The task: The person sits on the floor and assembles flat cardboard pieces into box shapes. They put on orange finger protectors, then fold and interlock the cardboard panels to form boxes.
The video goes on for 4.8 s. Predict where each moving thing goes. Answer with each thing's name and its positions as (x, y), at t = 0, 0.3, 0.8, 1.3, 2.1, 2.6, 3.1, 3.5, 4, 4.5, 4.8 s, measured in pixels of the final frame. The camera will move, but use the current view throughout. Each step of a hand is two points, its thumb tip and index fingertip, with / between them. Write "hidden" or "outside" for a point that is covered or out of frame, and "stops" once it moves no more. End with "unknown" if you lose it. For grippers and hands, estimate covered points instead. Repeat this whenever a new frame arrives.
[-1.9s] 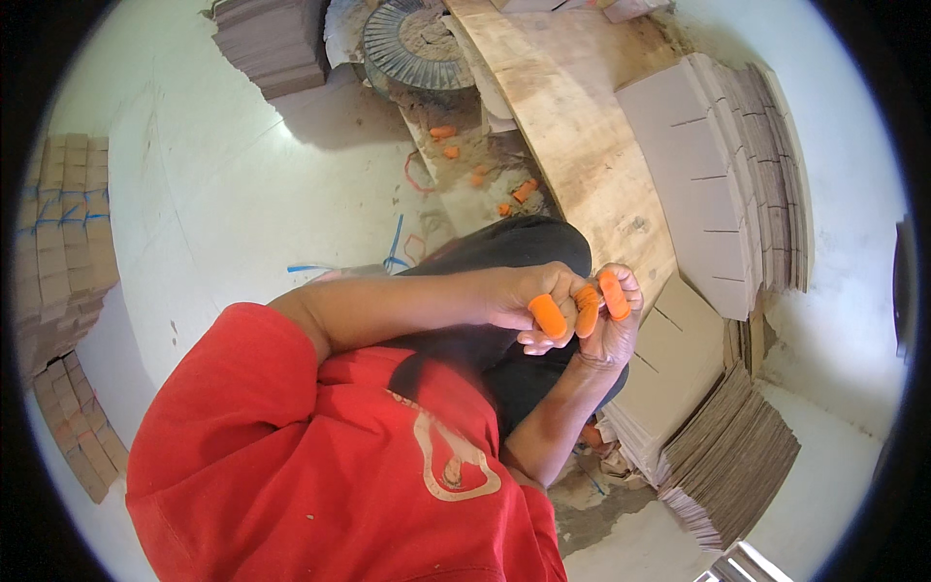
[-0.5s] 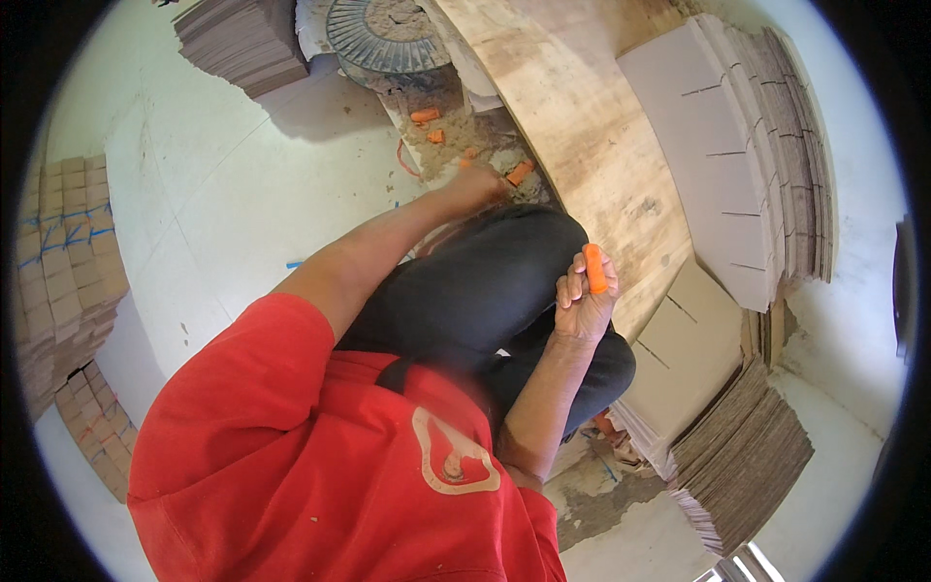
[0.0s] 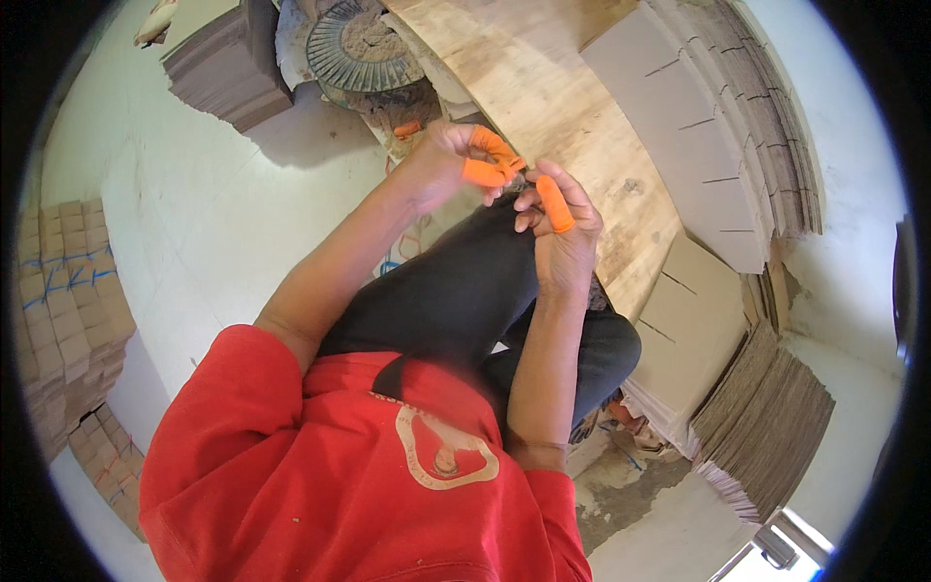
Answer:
orange rubber finger protector: (511, 166) (510, 188) (517, 174) (505, 167) (515, 168) (559, 164) (600, 176) (589, 171) (592, 186) (594, 174) (599, 180)
left hand: (507, 169)/(510, 162) (509, 196)/(509, 184) (525, 214)/(547, 170) (478, 158)/(483, 144) (496, 165)/(498, 149) (551, 162)/(549, 152) (550, 131)/(549, 124) (572, 163)/(577, 153) (547, 154)/(554, 139) (581, 161)/(594, 157) (578, 150)/(599, 153)
right hand: (551, 183)/(545, 162) (542, 185)/(532, 181) (536, 167)/(529, 164) (542, 170)/(534, 173) (557, 173)/(544, 177) (574, 166)/(561, 164) (619, 189)/(611, 182) (605, 184)/(600, 178) (615, 190)/(607, 185) (625, 187)/(615, 183) (626, 192)/(618, 187)

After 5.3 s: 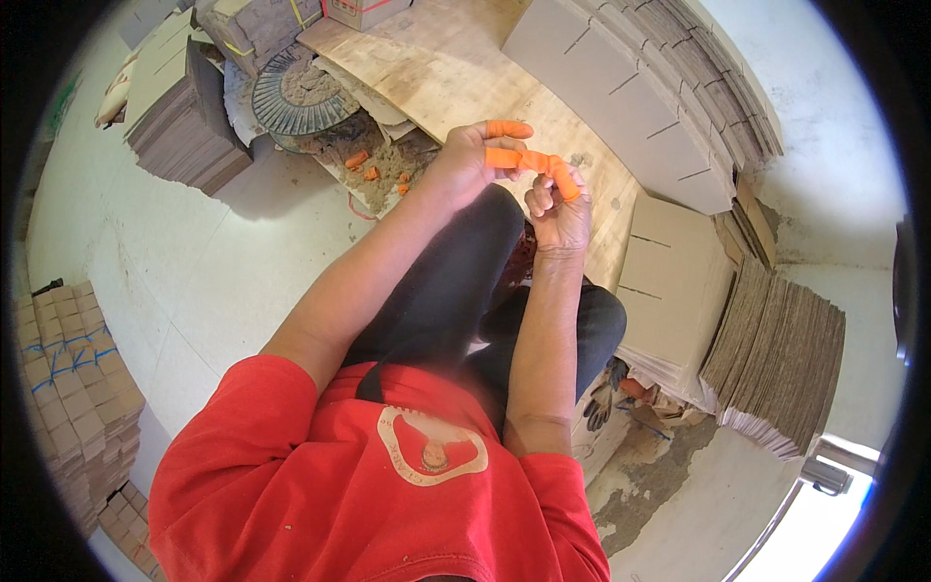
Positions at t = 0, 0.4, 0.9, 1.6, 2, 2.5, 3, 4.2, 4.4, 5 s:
orange rubber finger protector: (535, 162) (525, 153) (522, 158) (508, 172) hidden hidden hidden (495, 219) (481, 224) (472, 289)
left hand: (517, 150)/(527, 131) (516, 140)/(514, 120) (521, 149)/(522, 124) (512, 168)/(519, 141) (468, 163)/(460, 156) (424, 152)/(426, 121) (497, 219)/(498, 193) (476, 218)/(481, 192) (471, 222)/(476, 183) (467, 259)/(485, 208)
right hand: (564, 165)/(555, 163) (555, 189)/(564, 153) (519, 200)/(537, 158) (518, 203)/(518, 174) (485, 182)/(463, 146) (421, 186)/(424, 147) (509, 175)/(483, 160) (520, 212)/(496, 225) (510, 220)/(488, 242) (505, 272)/(462, 285)

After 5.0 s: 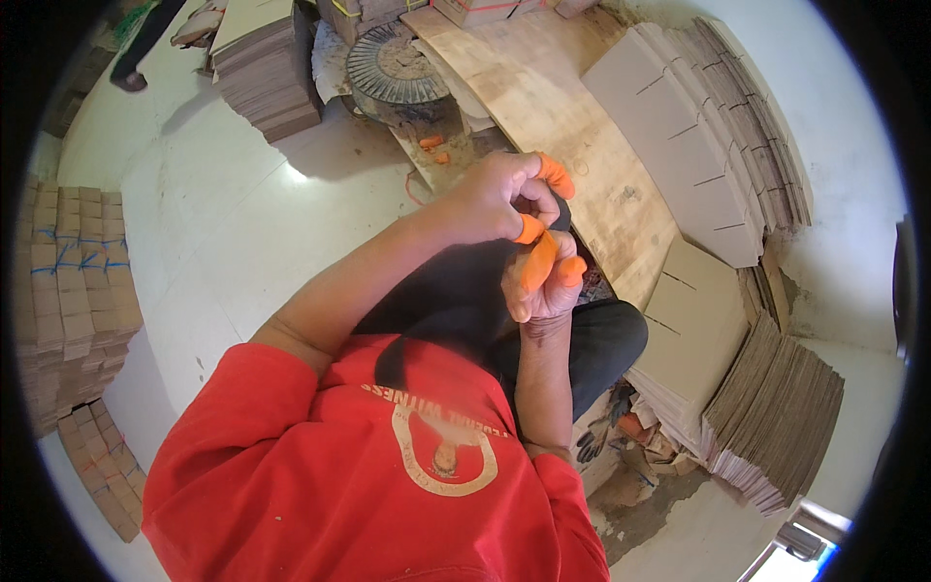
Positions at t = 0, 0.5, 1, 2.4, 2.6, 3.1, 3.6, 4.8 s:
orange rubber finger protector: (540, 260) (527, 242) (542, 242) (508, 209) (577, 199) (599, 212) (612, 220) (591, 210)
left hand: (542, 232)/(564, 194) (543, 224)/(571, 182) (560, 230)/(570, 193) (547, 286)/(566, 272) (575, 239)/(608, 218) (570, 163)/(569, 160) (580, 159)/(577, 158) (591, 172)/(590, 163)
right hand: (572, 251)/(532, 255) (576, 238)/(518, 230) (560, 250)/(537, 230) (515, 282)/(505, 199) (587, 266)/(564, 189) (616, 228)/(613, 220) (611, 221)/(608, 212) (617, 203)/(590, 206)

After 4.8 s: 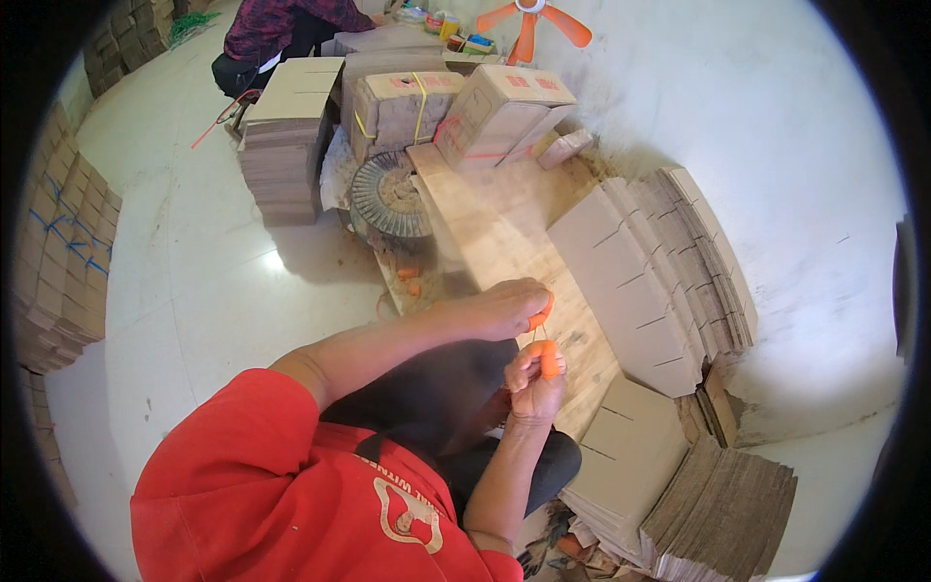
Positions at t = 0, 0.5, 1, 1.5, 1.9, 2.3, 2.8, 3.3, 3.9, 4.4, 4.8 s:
orange rubber finger protector: (534, 351) (560, 345) (558, 358) (547, 365) (522, 384) (489, 406) (546, 375) (541, 389) (569, 350) hidden hidden
left hand: (538, 319)/(538, 312) (541, 342)/(589, 306) (548, 357)/(585, 325) (545, 351)/(595, 305) (516, 381)/(561, 379) (508, 366)/(554, 349) (531, 366)/(556, 292) (526, 371)/(578, 270) (539, 340)/(557, 288) (562, 385)/(568, 333) (556, 347)/(559, 332)
right hand: (556, 346)/(533, 348) (579, 343)/(560, 342) (577, 351)/(563, 353) (568, 357)/(549, 363) (565, 359)/(547, 367) (509, 408)/(481, 418) (553, 381)/(530, 357) (542, 367)/(563, 353) (528, 391)/(568, 332) (540, 417)/(549, 346) (614, 465)/(648, 471)

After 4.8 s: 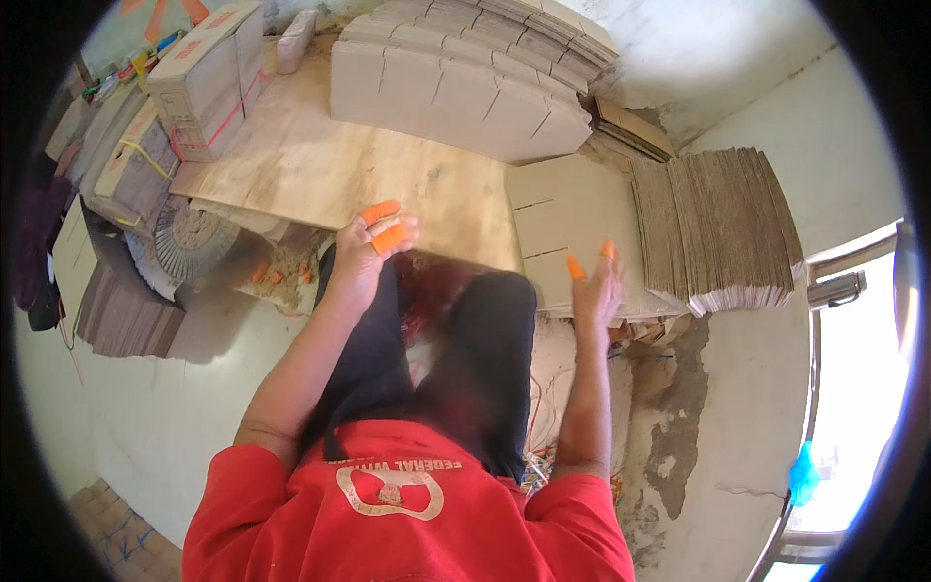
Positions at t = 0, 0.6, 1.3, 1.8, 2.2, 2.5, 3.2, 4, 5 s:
short two-slot cardboard panel: (573, 230) (573, 230) (560, 232) (563, 232) (634, 231) (813, 231) (795, 209) (777, 210) (777, 210)
short two-slot cardboard panel: hidden hidden hidden hidden hidden (584, 237) (578, 246) (589, 242) (605, 230)
left hand: (399, 226)/(397, 205) (479, 136)/(476, 113) (538, 222)/(506, 207) (551, 234)/(538, 221) (549, 232)/(536, 227) (566, 238)/(545, 228) (544, 259)/(537, 236) (555, 261)/(556, 244) (528, 132)/(529, 111)
right hand: (570, 262)/(608, 244) (627, 278)/(640, 283) (590, 281)/(614, 279) (573, 279)/(600, 278) (647, 291)/(667, 286) (805, 300)/(822, 310) (810, 259)/(820, 247) (607, 291)/(644, 273) (636, 279)/(654, 281)

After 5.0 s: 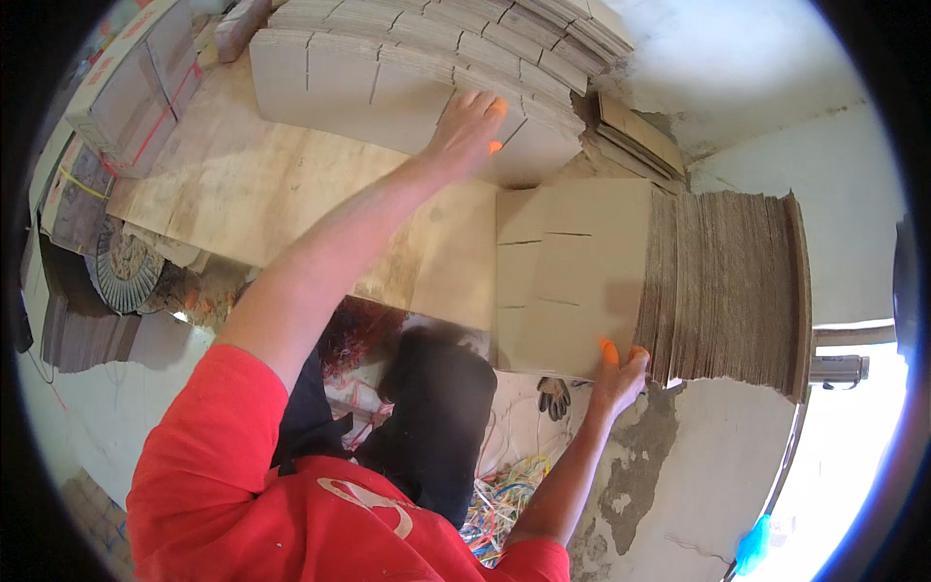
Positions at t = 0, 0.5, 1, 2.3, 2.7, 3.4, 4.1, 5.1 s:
short two-slot cardboard panel: (582, 276) (645, 229) (647, 208) (522, 184) (496, 197) (479, 210) (552, 214) (535, 200)
long slotted cardboard strip: (407, 105) (407, 106) (376, 128) (323, 222) (297, 241) (286, 273) (393, 292) (365, 298)
long slotted cardboard strip: hidden hidden (396, 94) (396, 94) (396, 94) (396, 94) (396, 94) (351, 117)
left hand: (497, 141)/(501, 114) (490, 109)/(502, 101) (457, 139)/(459, 138) (417, 209)/(420, 208) (421, 238)/(422, 236) (423, 321)/(428, 308) (478, 107)/(497, 94) (441, 115)/(456, 112)
right hand: (610, 344)/(632, 347) (619, 341)/(648, 332) (610, 318)/(647, 310) (532, 318)/(572, 292) (507, 317)/(545, 289) (483, 317)/(513, 260) (506, 318)/(562, 281) (501, 321)/(552, 279)

